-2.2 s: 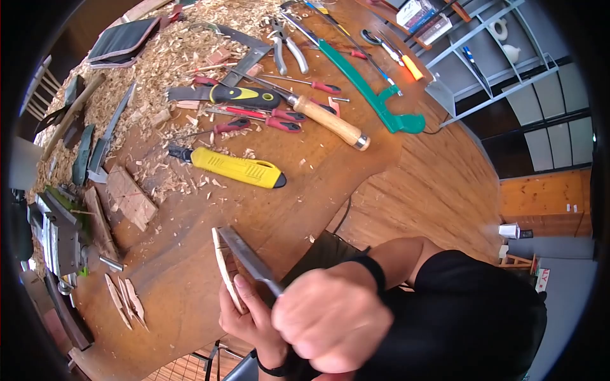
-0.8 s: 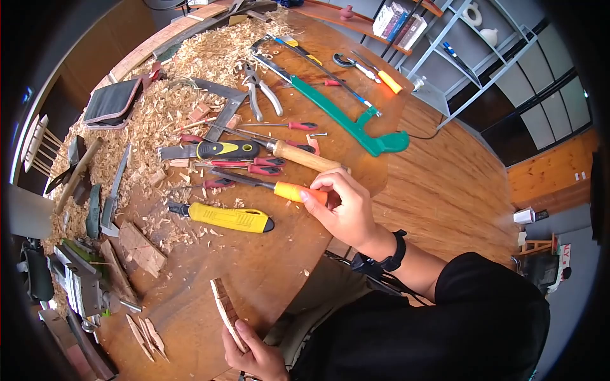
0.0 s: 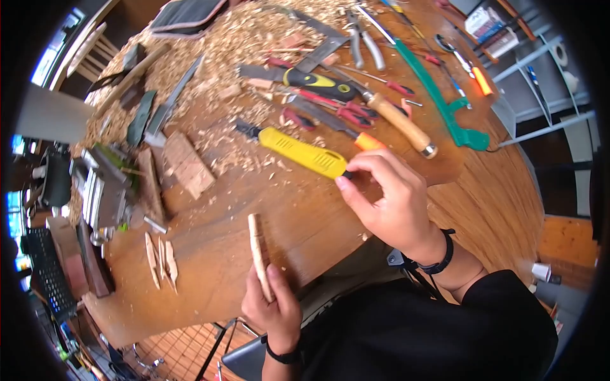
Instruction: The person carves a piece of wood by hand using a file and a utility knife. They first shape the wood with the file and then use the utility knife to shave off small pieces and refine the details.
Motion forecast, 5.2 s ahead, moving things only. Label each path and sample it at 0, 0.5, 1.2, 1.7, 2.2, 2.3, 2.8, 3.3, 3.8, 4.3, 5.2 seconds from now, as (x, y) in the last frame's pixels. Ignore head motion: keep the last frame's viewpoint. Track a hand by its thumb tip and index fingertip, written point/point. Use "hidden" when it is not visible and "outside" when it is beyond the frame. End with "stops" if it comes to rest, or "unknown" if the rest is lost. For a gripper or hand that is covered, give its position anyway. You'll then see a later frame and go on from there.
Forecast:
narrow carved wood piece with pencil marks: (260, 257) (267, 253) (258, 249) (260, 248) (265, 250) (265, 250) (283, 249) (276, 250) (268, 248) (271, 246) (268, 235)
yellow utility knife: (294, 150) (291, 149) (307, 252) (303, 252) (305, 249) (309, 250) (310, 206) (318, 245) (301, 243) (301, 238) (304, 224)
left hand: (266, 266)/(264, 258) (272, 260)/(265, 251) (265, 260)/(255, 251) (268, 261)/(256, 250) (270, 261)/(262, 250) (268, 263)/(261, 251) (291, 262)/(268, 246) (283, 260)/(266, 246) (278, 257)/(263, 246) (280, 255)/(265, 243) (280, 257)/(255, 243)
right hand: (344, 181)/(354, 168) (303, 168)/(307, 143) (315, 269)/(334, 246) (307, 268)/(338, 241) (312, 266)/(341, 239) (316, 266)/(344, 240) (313, 224)/(338, 208) (318, 262)/(349, 236) (304, 256)/(337, 237) (301, 253)/(337, 236) (296, 247)/(328, 233)

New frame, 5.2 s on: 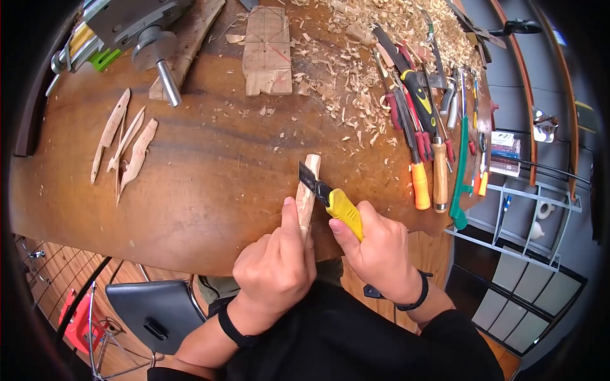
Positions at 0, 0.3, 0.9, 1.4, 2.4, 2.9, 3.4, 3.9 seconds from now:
narrow carved wood piece with pencil marks: (306, 195) (309, 196) (316, 207) (305, 201) (307, 213) (310, 204) (312, 202) (322, 210)
yellow utility knife: (339, 205) (351, 215) (358, 219) (338, 206) (340, 235) (339, 225) (342, 215) (357, 186)
left hand: (302, 226)/(287, 197) (301, 231)/(290, 197) (313, 230)/(300, 219) (313, 224)/(300, 240) (315, 229)/(297, 254) (316, 225)/(299, 249) (317, 224)/(301, 247) (322, 231)/(305, 254)
right hand: (325, 224)/(358, 227) (335, 231)/(363, 234) (344, 237)/(369, 235) (330, 222)/(361, 223) (340, 253)/(368, 248) (332, 244)/(365, 239) (329, 233)/(365, 232) (350, 203)/(378, 213)

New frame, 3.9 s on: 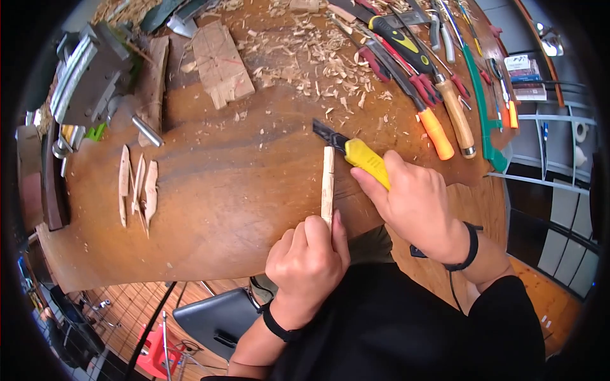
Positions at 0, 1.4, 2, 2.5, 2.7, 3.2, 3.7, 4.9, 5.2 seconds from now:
narrow carved wood piece with pencil marks: (328, 190) (324, 184) (318, 179) (316, 179) (313, 177) (318, 177) (330, 188) (316, 184) (327, 191)
yellow utility knife: (360, 155) (366, 200) (371, 205) (365, 199) (359, 193) (372, 199) (375, 157) (369, 197) (366, 163)
left hand: (334, 212)/(321, 239) (327, 210)/(303, 191) (333, 206)/(303, 204) (328, 204)/(311, 222) (328, 202)/(311, 223) (332, 201)/(312, 227) (340, 212)/(319, 237) (328, 207)/(311, 232) (335, 212)/(317, 235)
right hand: (357, 175)/(393, 177) (357, 221)/(394, 210) (363, 227)/(398, 213) (361, 219)/(396, 205) (354, 213)/(392, 200) (365, 218)/(404, 209) (369, 177)/(402, 176) (366, 217)/(401, 206) (362, 189)/(394, 185)

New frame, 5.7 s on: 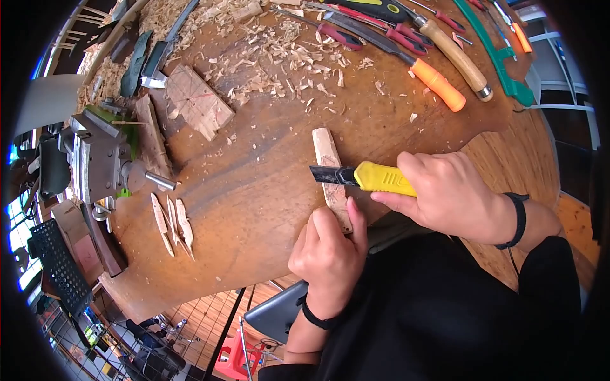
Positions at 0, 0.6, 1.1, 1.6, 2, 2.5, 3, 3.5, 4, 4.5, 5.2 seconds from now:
narrow carved wood piece with pencil marks: (332, 179) (329, 180) (329, 179) (330, 181) (328, 180) (327, 180) (326, 182) (322, 183) (312, 179) (306, 181) (295, 184)
yellow utility knife: (376, 177) (390, 158) (364, 155) (364, 151) (372, 163) (371, 158) (370, 153) (368, 151) (356, 151) (364, 158) (373, 146)
left hand: (348, 200)/(335, 230) (347, 198)/(333, 228) (348, 198)/(335, 227) (349, 199)/(336, 230) (347, 199)/(334, 230) (346, 202)/(333, 230) (340, 203)/(331, 234) (338, 206)/(329, 235) (328, 201)/(327, 228) (318, 199)/(324, 229) (292, 215)/(325, 219)
right hand: (381, 200)/(416, 179) (387, 178)/(422, 164) (366, 183)/(403, 163) (367, 173)/(404, 155) (373, 182)/(409, 165) (372, 177)/(408, 160) (373, 173)/(409, 159) (370, 169)/(407, 159) (358, 173)/(397, 167) (365, 177)/(400, 175) (368, 166)/(402, 165)

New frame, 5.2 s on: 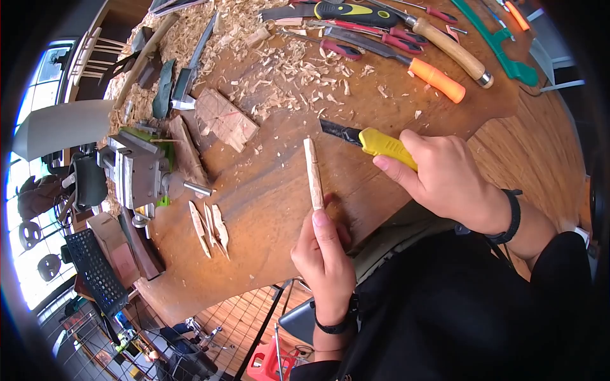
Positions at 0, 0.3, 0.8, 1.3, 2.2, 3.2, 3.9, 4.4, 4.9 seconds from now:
narrow carved wood piece with pencil marks: (315, 184) (326, 184) (329, 183) (336, 177) (342, 182) stops
yellow utility knife: (380, 145) (384, 150) (371, 169) (370, 165) (387, 168) (367, 156) (360, 146) (385, 172) (376, 162)
left hand: (312, 209)/(344, 214) (317, 213)/(336, 206) (337, 195)/(325, 186) (342, 184)/(328, 180) (352, 187)/(330, 169) (352, 187)/(336, 174) (353, 190)/(340, 179) (352, 187)/(334, 172) (354, 187)/(335, 171)
right hand: (376, 163)/(410, 159) (385, 168)/(404, 164) (374, 182)/(395, 171) (369, 181)/(398, 168) (382, 186)/(414, 170) (361, 174)/(395, 163) (355, 163)/(385, 152) (381, 188)/(412, 173) (372, 180)/(406, 165)

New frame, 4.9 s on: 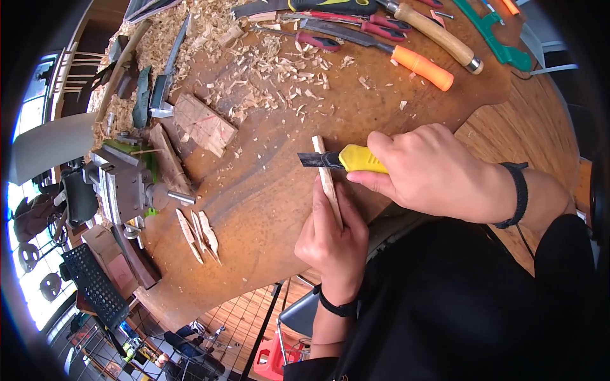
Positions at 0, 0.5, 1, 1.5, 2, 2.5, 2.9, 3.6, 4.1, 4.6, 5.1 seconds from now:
narrow carved wood piece with pencil marks: (327, 182) (330, 182) (335, 181) (333, 182) (337, 183) (335, 183) (335, 183) (334, 184) (334, 183) (333, 184) (307, 200)
yellow utility knife: (360, 159) (366, 142) (380, 159) (379, 157) (377, 163) (372, 164) (369, 162) (365, 160) (379, 159) (364, 150) (364, 129)
right hand: (357, 178)/(393, 160) (360, 160)/(394, 144) (375, 177)/(409, 160) (371, 177)/(401, 157) (374, 183)/(405, 163) (368, 181)/(401, 159) (368, 182)/(400, 161) (361, 178)/(394, 160) (373, 177)/(404, 160) (358, 169)/(389, 154) (352, 147)/(385, 145)

